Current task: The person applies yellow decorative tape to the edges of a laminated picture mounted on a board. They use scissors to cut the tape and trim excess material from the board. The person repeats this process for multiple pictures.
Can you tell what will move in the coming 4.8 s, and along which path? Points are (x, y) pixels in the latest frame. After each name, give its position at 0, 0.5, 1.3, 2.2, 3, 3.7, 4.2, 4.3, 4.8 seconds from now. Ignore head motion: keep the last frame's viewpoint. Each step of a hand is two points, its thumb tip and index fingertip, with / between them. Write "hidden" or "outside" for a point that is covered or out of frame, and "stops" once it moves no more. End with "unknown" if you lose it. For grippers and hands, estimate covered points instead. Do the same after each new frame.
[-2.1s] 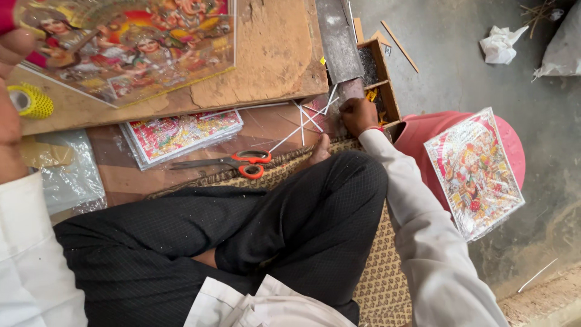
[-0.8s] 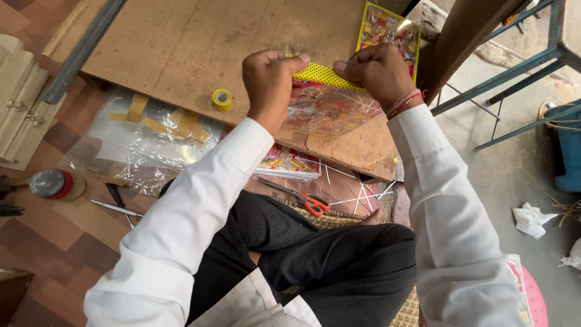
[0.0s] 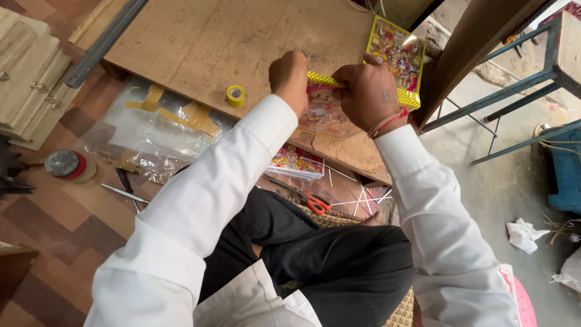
laminated deity picture board: (334, 107) (349, 111) (335, 111) (335, 107) (331, 101) (344, 101) (345, 106) (344, 106) (334, 108)
left hand: (311, 54)/(308, 63) (345, 102)/(344, 62) (373, 84)/(357, 71) (346, 90)/(346, 77) (309, 63)/(296, 50) (349, 86)/(356, 68) (344, 86)/(363, 71) (345, 86)/(363, 72) (359, 71)/(358, 68)
right hand: (338, 88)/(335, 81) (393, 88)/(403, 77) (396, 84)/(391, 94) (353, 98)/(361, 84) (387, 90)/(389, 84) (312, 127)/(325, 127) (306, 142)/(327, 124) (308, 144)/(329, 122) (353, 102)/(368, 98)

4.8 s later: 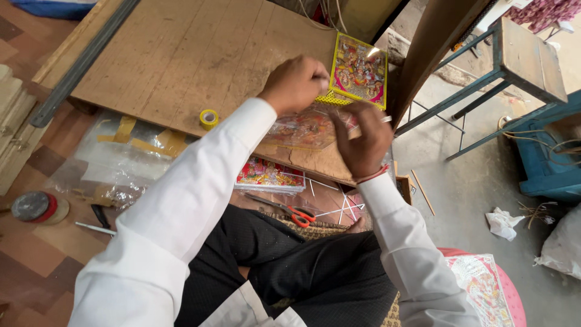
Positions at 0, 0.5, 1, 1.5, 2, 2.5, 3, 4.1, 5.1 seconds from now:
laminated deity picture board: (307, 123) (303, 123) (305, 125) (307, 121) (304, 117) (327, 102) (295, 145) (289, 140) (283, 144)
yellow dotted tape roll: (209, 119) (209, 119) (209, 119) (209, 119) (209, 119) (209, 119) (209, 119) (285, 194) (207, 180)
left hand: (326, 86)/(325, 83) (329, 90)/(316, 89) (324, 97)/(317, 92) (319, 107)/(318, 95) (285, 98)/(281, 88) (259, 117)/(241, 109) (241, 168)/(235, 166) (280, 212)/(279, 200) (223, 188)/(202, 184)
right hand: (323, 116)/(336, 111) (325, 112)/(339, 96) (325, 113)/(338, 98) (322, 109)/(334, 95) (359, 109)/(360, 100) (389, 112)/(384, 117) (340, 178)/(335, 178) (291, 204)/(291, 195) (335, 198)/(332, 201)

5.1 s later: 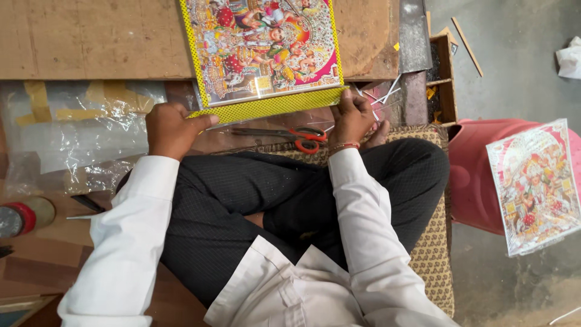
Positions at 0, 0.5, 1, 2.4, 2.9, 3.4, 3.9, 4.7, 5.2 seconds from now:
laminated deity picture board: (261, 42) (262, 47) (262, 48) (275, 46) (273, 48) (274, 50) (268, 46) (265, 43) (275, 33)
yellow dotted tape roll: (186, 122) (193, 123) (193, 123) (206, 115) (207, 114) (209, 114) (208, 115) (208, 112) (225, 113)
left hand: (210, 121)/(186, 124) (205, 113)/(199, 108) (206, 113)/(199, 109) (221, 103)/(214, 106) (220, 103)/(213, 105) (219, 103)/(213, 104) (218, 102)/(217, 101) (217, 97)/(215, 95) (233, 95)/(235, 93)
right hand: (348, 92)/(346, 96) (347, 89)/(344, 93) (347, 88)/(345, 93) (360, 83)/(362, 76) (360, 82)/(363, 77) (357, 83)/(357, 77) (294, 106)/(294, 77) (331, 94)/(352, 64) (367, 59)/(369, 50)

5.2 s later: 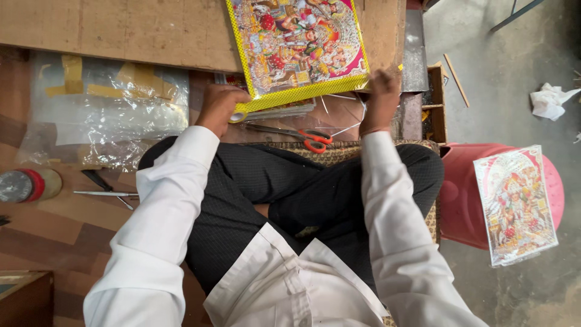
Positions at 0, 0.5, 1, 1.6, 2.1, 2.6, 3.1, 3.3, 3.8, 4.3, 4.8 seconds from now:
laminated deity picture board: (298, 42) (302, 45) (302, 45) (302, 45) (302, 45) (302, 45) (302, 45) (303, 42) (311, 45) (349, 36) (305, 43)
yellow dotted tape roll: (237, 113) (239, 112) (241, 116) (239, 115) (239, 115) (195, 42) (168, 37) stops
orange-handled scissors: (300, 136) (299, 135) (294, 173) (267, 147) (268, 146) (299, 154) (309, 138) (312, 132) stops
left hand: (246, 98)/(247, 96) (259, 99)/(258, 97) (262, 99)/(261, 100) (260, 98)/(259, 102) (259, 99)/(258, 102) (215, 52)/(204, 40) (260, 71)/(252, 85) (265, 69)/(260, 83) (280, 80)/(281, 85) (291, 100)/(277, 77) (267, 28)/(247, 12)
right hand: (370, 79)/(372, 72) (311, 138)/(313, 125) (308, 182)/(305, 178) (279, 155)/(272, 157) (276, 158)/(272, 154) (311, 162)/(315, 146) (325, 147)/(326, 149) (282, 118)/(283, 107) (299, 105)/(325, 89) (345, 79)/(349, 59) (341, 33)/(337, 16)

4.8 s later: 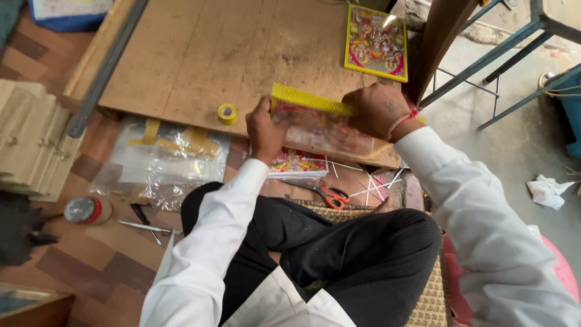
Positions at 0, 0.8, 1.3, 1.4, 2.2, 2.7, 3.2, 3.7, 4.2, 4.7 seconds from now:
laminated deity picture board: (322, 123) (327, 114) (327, 115) (329, 116) (326, 117) (327, 118) (320, 112) (323, 120) (322, 115) (328, 112)
left hand: (295, 112)/(282, 101) (272, 81)/(270, 86) (278, 79)/(270, 85) (278, 80)/(269, 85) (287, 79)/(279, 92) (283, 78)/(277, 87) (283, 78)/(277, 84) (308, 91)/(308, 90) (302, 98)/(299, 90) (281, 87)/(268, 72)
right hand: (351, 120)/(348, 108) (391, 119)/(389, 118) (398, 111)/(404, 124) (400, 112)/(404, 123) (342, 97)/(354, 106) (321, 115)/(321, 82) (364, 116)/(371, 101) (364, 121)/(364, 113) (363, 114)/(366, 106) (376, 110)/(400, 88)

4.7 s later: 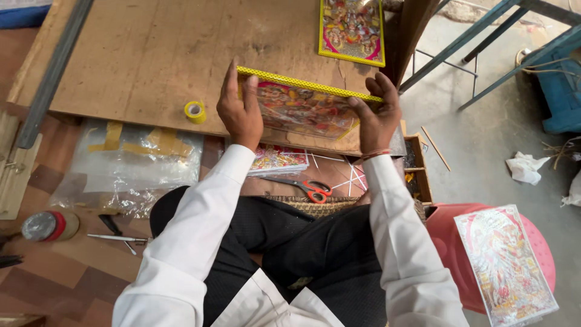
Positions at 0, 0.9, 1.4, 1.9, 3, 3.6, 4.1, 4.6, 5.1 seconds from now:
laminated deity picture board: (304, 103) (289, 124) (289, 118) (284, 118) (284, 118) (281, 123) (278, 127) stops
yellow dotted tape roll: (195, 112) (195, 112) (195, 112) (198, 109) (286, 175) (221, 168) (225, 163) stops
left hand: (252, 79)/(238, 63) (255, 108)/(237, 89) (246, 143)/(248, 147) (200, 114)/(196, 104) (289, 187)/(279, 183) (231, 181)/(212, 178) (228, 173)/(219, 168) stops
right hand: (354, 98)/(377, 74) (336, 151)/(327, 153) (327, 150)/(323, 152) (316, 161)/(314, 161) (299, 178)/(297, 178) (340, 168)/(340, 170) stops

